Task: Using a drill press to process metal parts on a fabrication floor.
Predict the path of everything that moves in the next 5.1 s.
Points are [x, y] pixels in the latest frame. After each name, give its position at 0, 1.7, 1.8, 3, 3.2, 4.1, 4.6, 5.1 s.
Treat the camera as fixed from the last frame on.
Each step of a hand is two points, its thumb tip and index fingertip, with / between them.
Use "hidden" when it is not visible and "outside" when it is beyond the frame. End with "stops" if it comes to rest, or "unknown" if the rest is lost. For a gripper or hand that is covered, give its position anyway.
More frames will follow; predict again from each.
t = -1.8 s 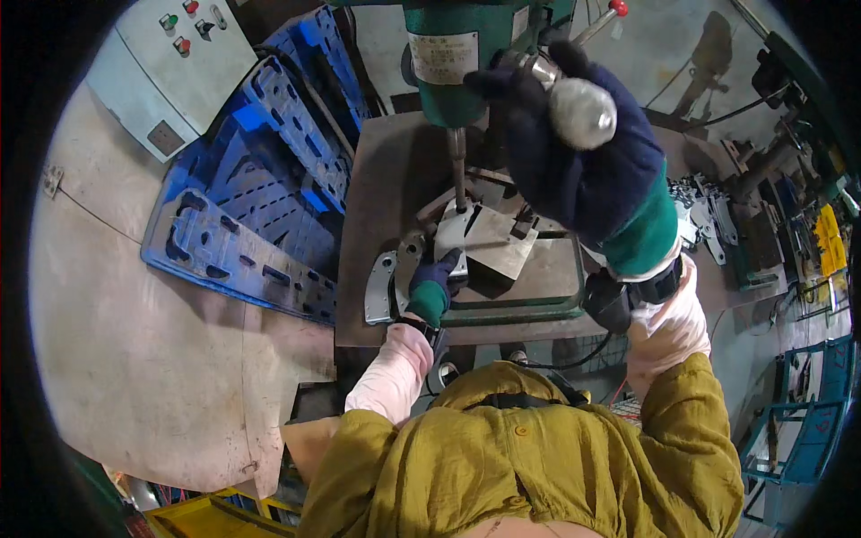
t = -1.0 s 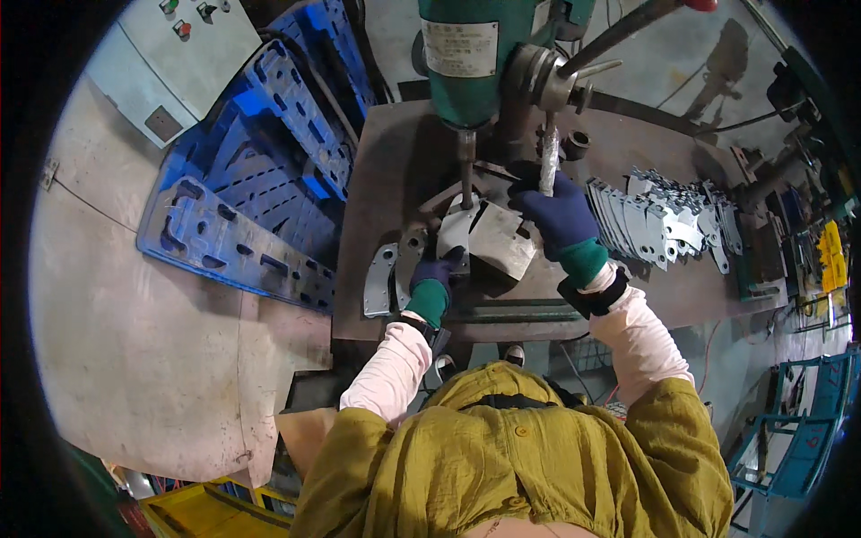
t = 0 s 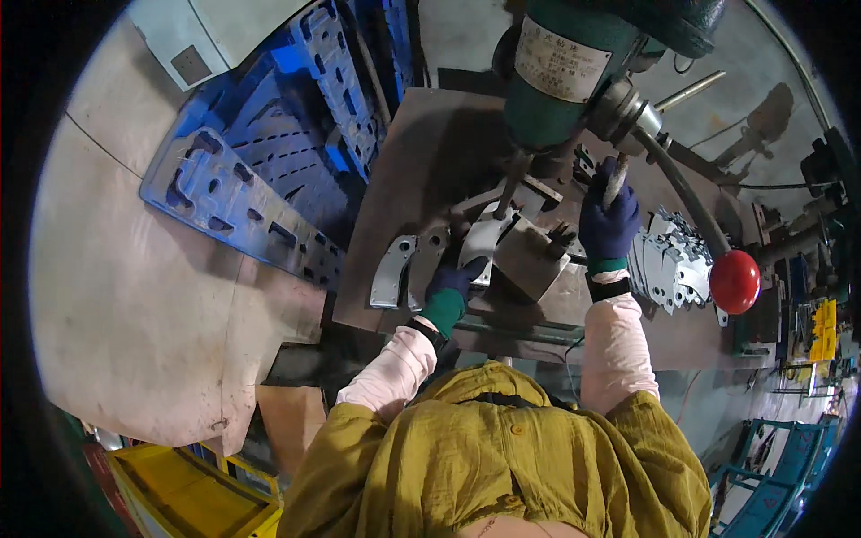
curved metal plate: [480, 239] [499, 247] [499, 245] [487, 231] [479, 227] [482, 232] stops
curved metal plate: hidden hidden hidden hidden hidden [651, 302] [546, 204] [525, 218]
left hand: [483, 258]/[461, 243] [506, 271]/[491, 240] [505, 270]/[488, 238] [489, 245]/[485, 253] [473, 247]/[471, 255] [477, 250]/[476, 260] [487, 256]/[483, 259] [484, 251]/[484, 248]
right hand: [593, 186]/[612, 165] [545, 85]/[555, 89] [545, 88]/[555, 92] [615, 319]/[633, 313] [640, 297]/[665, 283] [627, 341]/[620, 326] [530, 240]/[535, 234] [525, 242]/[531, 242]

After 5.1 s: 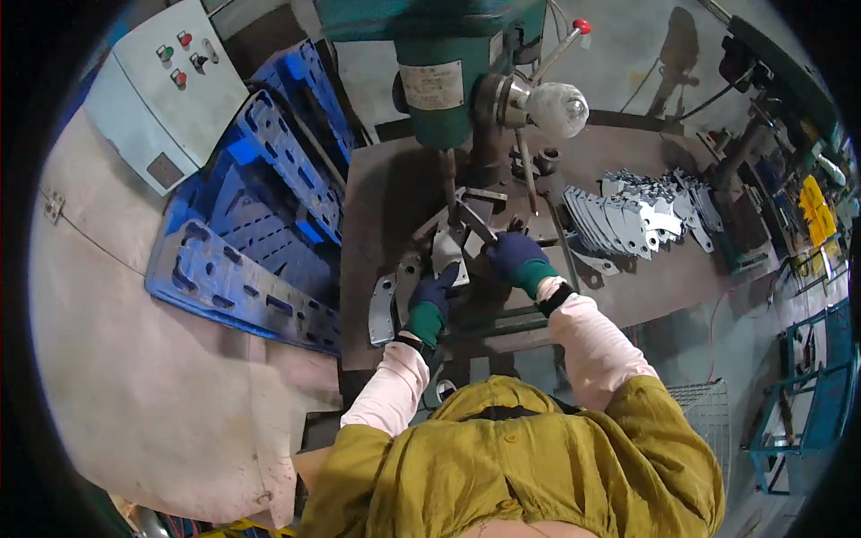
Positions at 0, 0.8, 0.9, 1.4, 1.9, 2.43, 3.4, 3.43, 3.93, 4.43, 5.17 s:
curved metal plate: [476, 225] [493, 227] [506, 236] [575, 246] [539, 254] stops
left hand: [452, 266]/[454, 265] [452, 276]/[457, 286] [454, 278]/[459, 286] [439, 277]/[444, 281] [357, 157]/[353, 130] [460, 70]/[466, 63] [426, 68]/[438, 49] [424, 69]/[436, 50] [405, 236]/[410, 231] [452, 274]/[455, 276] [461, 269]/[462, 280]
right hand: [483, 245]/[491, 244] [495, 263]/[496, 268] [513, 277]/[511, 279] [572, 269]/[575, 274] [615, 198]/[610, 178] [551, 77]/[549, 16] [534, 69]/[535, 5] [537, 70]/[527, 5] [624, 81]/[585, 74] [572, 67]/[486, 88] [506, 233]/[493, 223]

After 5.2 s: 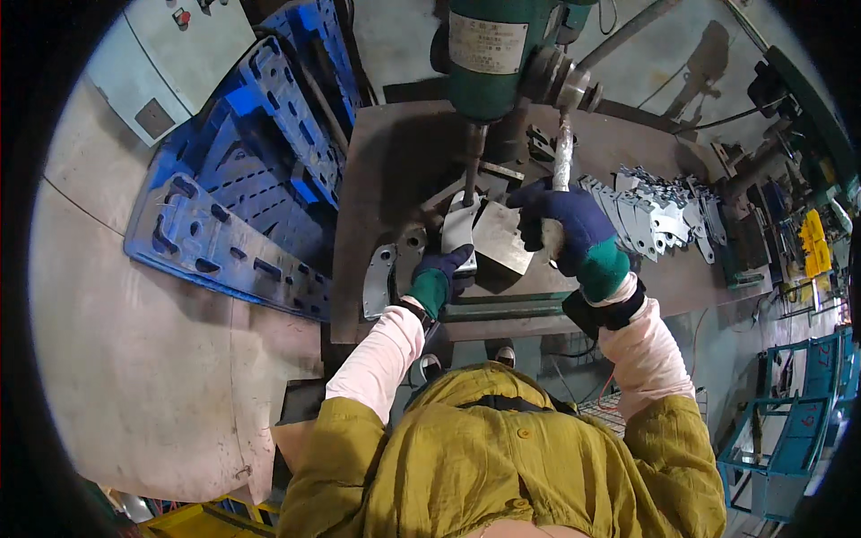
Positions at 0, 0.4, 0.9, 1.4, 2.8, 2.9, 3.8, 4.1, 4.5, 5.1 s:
drill press feed handle with wrapped knob: [570, 97] [568, 97] [573, 96] [574, 95] [568, 89] [588, 85] [571, 84] stops
curved metal plate: [457, 231] [456, 231] [460, 231] [454, 230] [455, 230] [456, 229] [363, 287] [373, 276] stops
curved metal plate: [550, 242] [550, 242] [550, 242] [550, 242] [550, 242] [550, 242] [550, 242] [550, 242] [555, 228] [586, 244]
left hand: [468, 246]/[466, 258] [462, 249]/[452, 249] [467, 256]/[450, 265] [465, 248]/[460, 248] [463, 241]/[462, 249] [454, 243]/[452, 243] [355, 306]/[346, 309] [376, 301]/[368, 297] [373, 289]/[350, 278] [456, 290]/[454, 274]
right hand: [536, 220]/[521, 206] [531, 191]/[526, 184] [541, 175]/[544, 165] [549, 160]/[551, 150] [580, 151]/[535, 161] [628, 51]/[544, 75] [602, 181]/[567, 186] [612, 238]/[591, 237] [542, 259]/[570, 240] [593, 249]/[598, 244]

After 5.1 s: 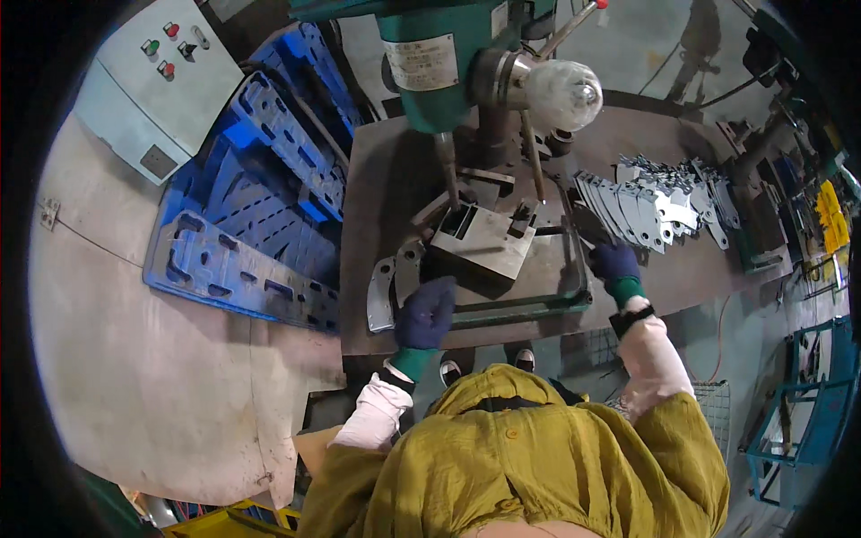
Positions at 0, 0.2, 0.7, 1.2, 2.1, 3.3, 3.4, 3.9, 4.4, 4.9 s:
drill press feed handle with wrapped knob: [527, 83] [527, 83] [527, 83] [531, 80] [530, 94] [546, 89] [547, 88] [546, 89] [543, 88] [532, 89]
curved metal plate: [584, 242] [587, 261] [464, 278] [449, 241] [446, 243] [448, 239] [446, 238] [444, 242] [444, 244] [449, 240]
left hand: [451, 300]/[448, 284] [491, 305]/[484, 276] [463, 320]/[463, 295] [451, 257]/[447, 253] [455, 256]/[437, 243] [458, 261]/[438, 254] [455, 259]/[442, 253] [451, 258]/[445, 252] [452, 253]/[441, 250] [453, 251]/[454, 260]
right hand: [592, 247]/[599, 241] [616, 273]/[605, 273] [553, 199]/[527, 197] [560, 41]/[471, 54] [503, 214]/[490, 204] [526, 162]/[526, 149] [526, 163]/[527, 148] [528, 150]/[527, 131] [541, 103]/[556, 98] [505, 223]/[495, 204]

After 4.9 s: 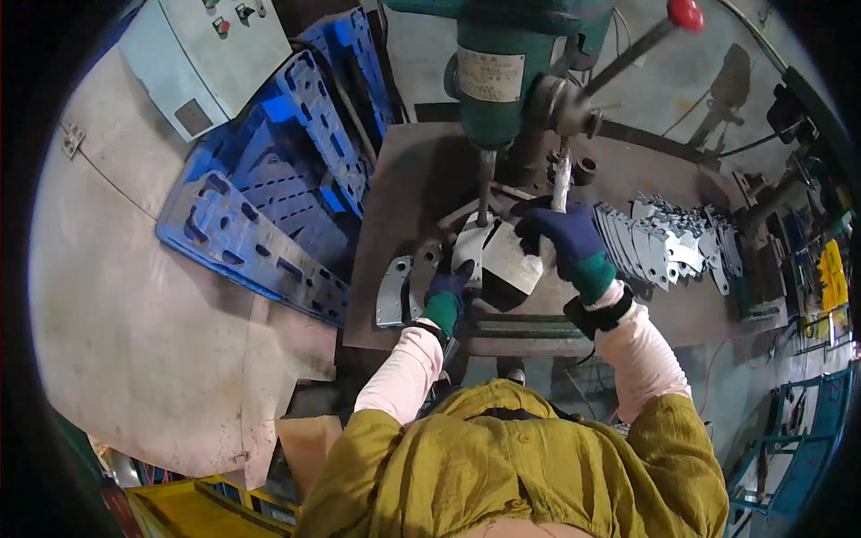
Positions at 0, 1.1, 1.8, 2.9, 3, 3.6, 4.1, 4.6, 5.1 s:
curved metal plate: [468, 247] [360, 303] [388, 291] stops
curved metal plate: hidden hidden hidden [616, 241] [616, 238] [594, 279] [479, 283] [466, 246] [472, 248]
left hand: [468, 259]/[466, 269] [355, 324]/[347, 319] [377, 316]/[352, 307] [403, 323]/[386, 307] [403, 324]/[387, 308] [482, 313]/[476, 289] [473, 315]/[476, 296] [473, 261]/[470, 269] [474, 258]/[474, 258]
right hand: [529, 238]/[521, 218] [621, 250]/[594, 255] [616, 299]/[628, 277] [627, 263]/[630, 254] [628, 260]/[631, 253] [624, 313]/[625, 287] [603, 210]/[559, 207] [622, 74]/[539, 89] [581, 184]/[542, 175]

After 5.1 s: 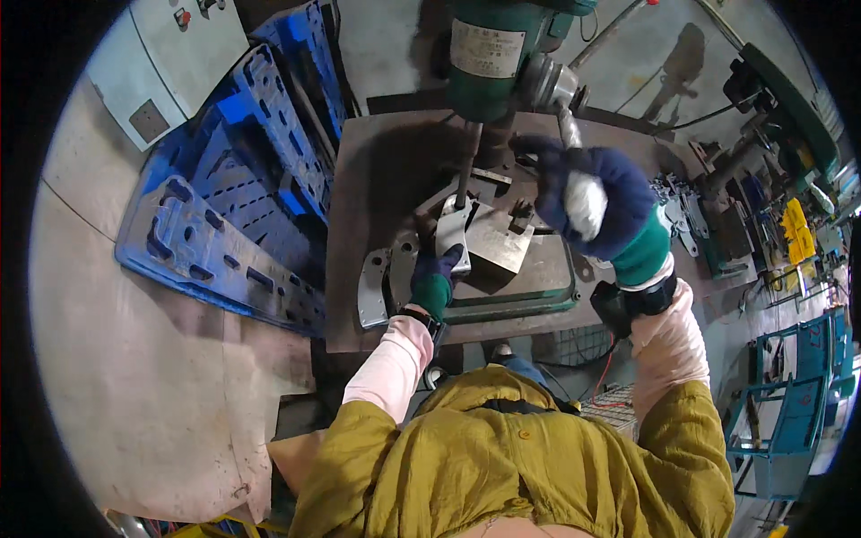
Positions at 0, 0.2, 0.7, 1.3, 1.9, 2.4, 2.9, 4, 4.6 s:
curved metal plate: [452, 233] [448, 232] [449, 234] [443, 236] [452, 232] [450, 234] [447, 233] [375, 285] [363, 282]
left hand: [456, 242]/[454, 243] [454, 244]/[444, 239] [453, 249]/[436, 246] [452, 249]/[437, 255] [463, 245]/[436, 234] [454, 245]/[435, 246] [454, 246]/[440, 241] [381, 318]/[372, 304] [368, 309]/[357, 305]
right hand: [586, 155]/[546, 148] [551, 189]/[526, 176] [524, 184]/[522, 170] [534, 157]/[539, 148] [559, 125]/[566, 115] [546, 131]/[550, 125] [557, 185]/[526, 173] [661, 240]/[635, 238] [659, 261]/[641, 264]

